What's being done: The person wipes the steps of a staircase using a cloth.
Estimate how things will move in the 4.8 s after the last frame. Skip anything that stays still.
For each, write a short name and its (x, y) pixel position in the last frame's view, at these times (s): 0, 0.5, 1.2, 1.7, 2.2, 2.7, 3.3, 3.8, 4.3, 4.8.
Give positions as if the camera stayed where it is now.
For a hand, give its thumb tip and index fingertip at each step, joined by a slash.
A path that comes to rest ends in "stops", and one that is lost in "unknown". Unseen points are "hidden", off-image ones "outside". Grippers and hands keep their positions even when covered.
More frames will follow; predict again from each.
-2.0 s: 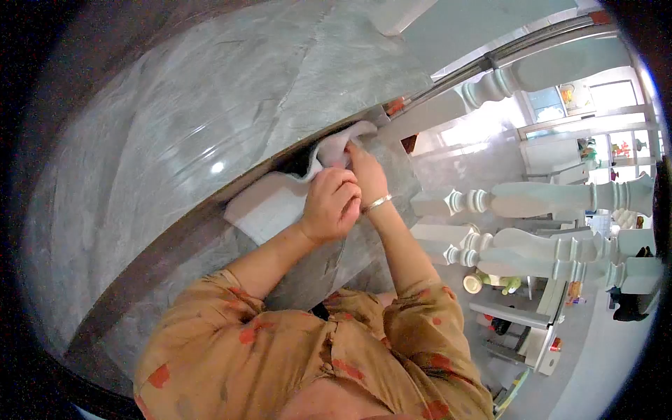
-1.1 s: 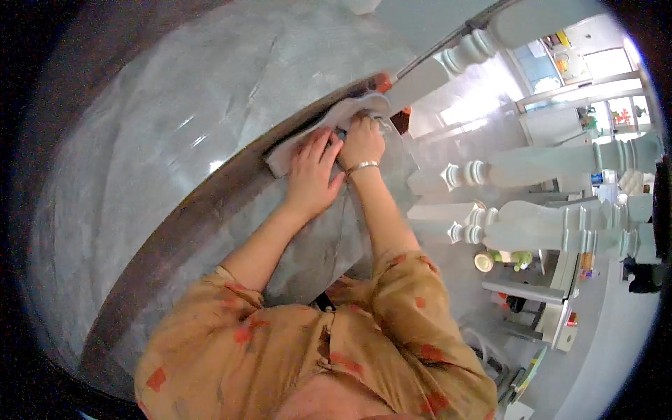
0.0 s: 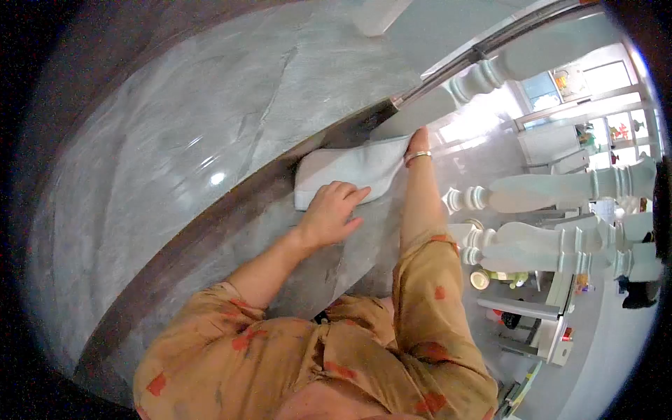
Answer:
white cloth: (352, 168) (351, 169) (352, 215) (317, 298) (278, 264) (274, 218) (309, 301) (223, 345) (189, 289) (303, 220)
left hand: (357, 217)/(365, 185) (356, 214)/(363, 183) (348, 265)/(354, 230) (296, 351)/(296, 327) (254, 290)/(262, 270) (242, 240)/(253, 223) (298, 338)/(304, 314) (210, 373)/(203, 354) (170, 315)/(169, 295) (276, 254)/(281, 225)
right hand: (416, 113)/(402, 112) (412, 115)/(404, 123) (366, 187)/(394, 170) (337, 277)/(351, 249) (283, 262)/(274, 236) (284, 209)/(276, 184) (316, 293)/(309, 272) (247, 351)/(227, 345) (216, 295)/(195, 279) (323, 237)/(313, 216)

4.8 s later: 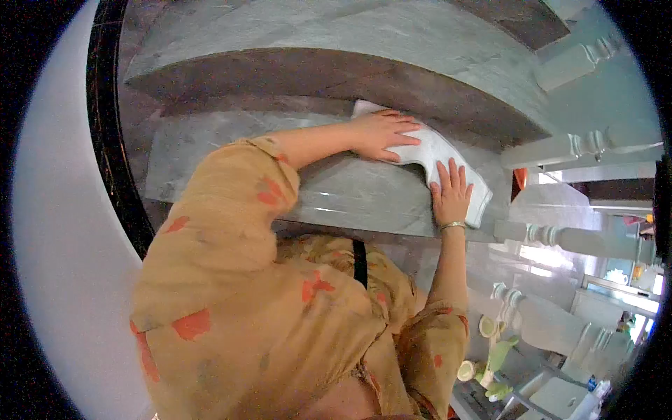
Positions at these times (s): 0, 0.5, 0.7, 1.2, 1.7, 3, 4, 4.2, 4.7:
white cloth: (430, 152) (326, 190) (269, 200) (291, 144) (223, 116) (300, 184) (442, 234) (450, 261) (435, 260)
left hand: (393, 157)/(416, 139) (275, 204)/(296, 179) (227, 217)/(239, 191) (278, 135)/(269, 109) (209, 105)/(195, 94) (303, 213)/(283, 187) (411, 250)/(445, 235) (415, 266)/(452, 272) (408, 273)/(418, 271)
right hand: (429, 181)/(436, 159) (337, 220)/(335, 192) (289, 238)/(280, 215) (320, 200)/(323, 172) (319, 192)/(327, 162) (359, 205)/(376, 182) (455, 250)/(476, 247) (469, 285)/(482, 279) (440, 270)/(454, 266)

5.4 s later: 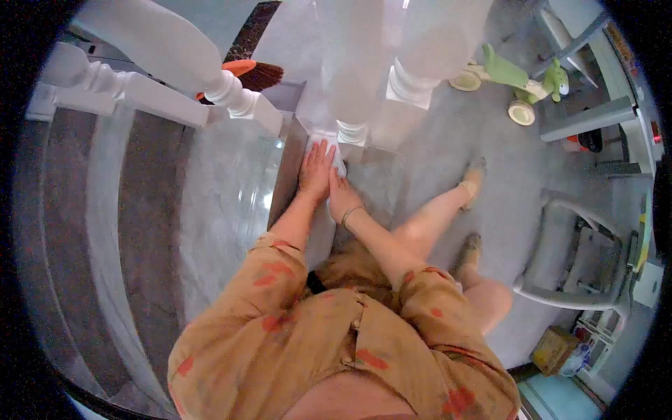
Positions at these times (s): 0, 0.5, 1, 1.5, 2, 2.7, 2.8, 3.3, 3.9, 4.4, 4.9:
white cloth: (324, 163) (338, 199) (382, 164) (381, 198) (350, 208) (339, 205) (337, 205) (325, 221) (330, 244) (325, 245) (329, 239)
left hand: (333, 164)/(331, 142) (347, 200)/(346, 177) (392, 163)/(391, 142) (382, 203)/(381, 183) (348, 228)/(350, 208) (338, 245)/(339, 223) (334, 239)/(338, 222) (335, 259)/(332, 232) (343, 258)/(339, 239) (320, 366)/(299, 383) (320, 365)/(303, 377)
right hand: (333, 189)/(334, 166) (351, 222)/(349, 200) (379, 169)/(385, 153) (363, 154)/(357, 138) (341, 190)/(362, 165) (336, 216)/(330, 184) (337, 215)/(327, 184) (346, 214)/(324, 201) (350, 213)/(332, 204) (346, 208)/(330, 201) (347, 206)/(331, 198)

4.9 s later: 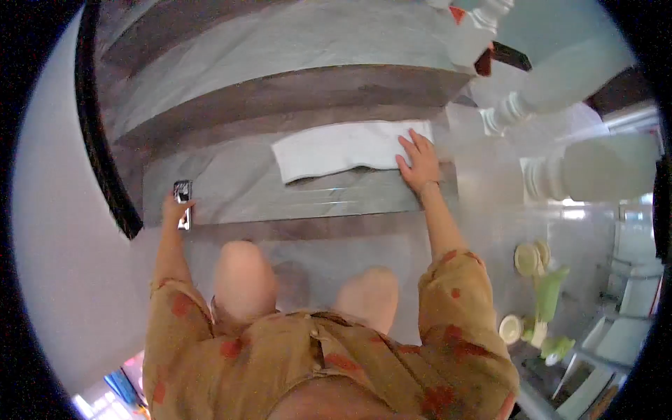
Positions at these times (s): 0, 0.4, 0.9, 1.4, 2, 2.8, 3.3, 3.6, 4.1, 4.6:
white cloth: (352, 146) (355, 151) (352, 161) (352, 161) (352, 161) (338, 147) (357, 128) (390, 125) (324, 184) (392, 193)
smartphone: (183, 205) (181, 209) (272, 204) (421, 322) (387, 376) hidden hidden hidden hidden hidden
left hand: (189, 206)/(168, 193) (186, 206)/(170, 191) (242, 190)/(254, 155) (401, 297)/(438, 301) (326, 237)/(345, 235) (311, 171)/(324, 159) (322, 147)/(338, 131) (359, 142)/(375, 128) (287, 218)/(307, 208) (358, 221)/(381, 213)
right hand: (393, 152)/(396, 133) (390, 155)/(393, 137) (352, 173)/(374, 134) (397, 304)/(419, 288) (358, 386)/(361, 398) (394, 186)/(409, 173) (371, 112)/(412, 103) (405, 105)/(440, 102) (327, 178)/(350, 151) (407, 188)/(443, 176)

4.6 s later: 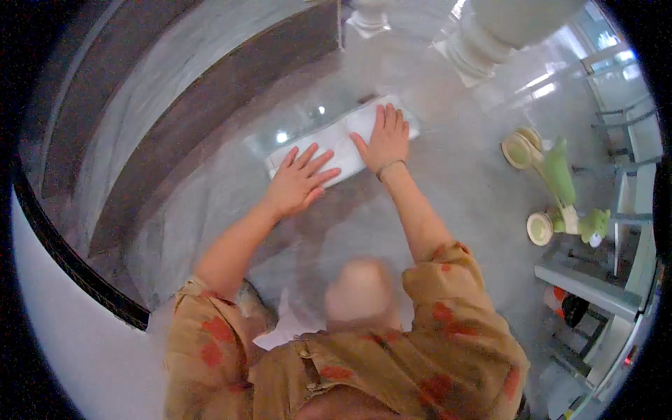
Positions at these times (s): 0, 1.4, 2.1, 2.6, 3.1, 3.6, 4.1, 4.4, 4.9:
white cloth: (340, 145) (168, 260) (231, 134) (220, 145) (131, 245) (131, 246) (159, 292) (169, 295) (234, 240)
left hand: (319, 188)/(337, 169) (175, 301)/(171, 285) (219, 168)/(218, 148) (197, 174)/(190, 161) (125, 251)/(121, 245) (119, 254)/(116, 249) (152, 304)/(144, 298) (169, 306)/(155, 295) (225, 265)/(213, 242)
right hand: (353, 133)/(384, 104) (175, 274)/(161, 262) (249, 139)/(235, 123) (242, 150)/(228, 133) (139, 256)/(130, 241) (139, 260)/(128, 246) (166, 299)/(153, 291) (183, 297)/(165, 295) (259, 247)/(232, 240)

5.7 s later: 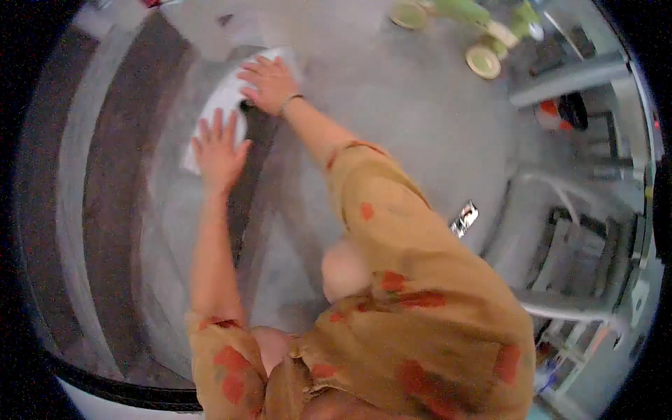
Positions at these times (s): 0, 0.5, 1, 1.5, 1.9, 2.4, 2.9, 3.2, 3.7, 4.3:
white cloth: (228, 100) (228, 99) (217, 92) (193, 102) (184, 91) (221, 301) (135, 167) hidden hidden hidden
smartphone: (463, 220) (463, 220) (464, 210) (463, 208) (427, 225) (523, 305) hidden hidden hidden hidden
left hand: (244, 139)/(232, 109) (222, 141)/(210, 115) (210, 136)/(200, 108) (203, 136)/(192, 99) (200, 130)/(186, 88) (223, 317)/(218, 299) unknown
right hand: (244, 90)/(240, 72) (330, 152)/(340, 119) (444, 211)/(472, 229) (450, 208)/(461, 213) (426, 230)/(430, 222) (489, 291)/(497, 268) (653, 205)/(626, 202) unknown

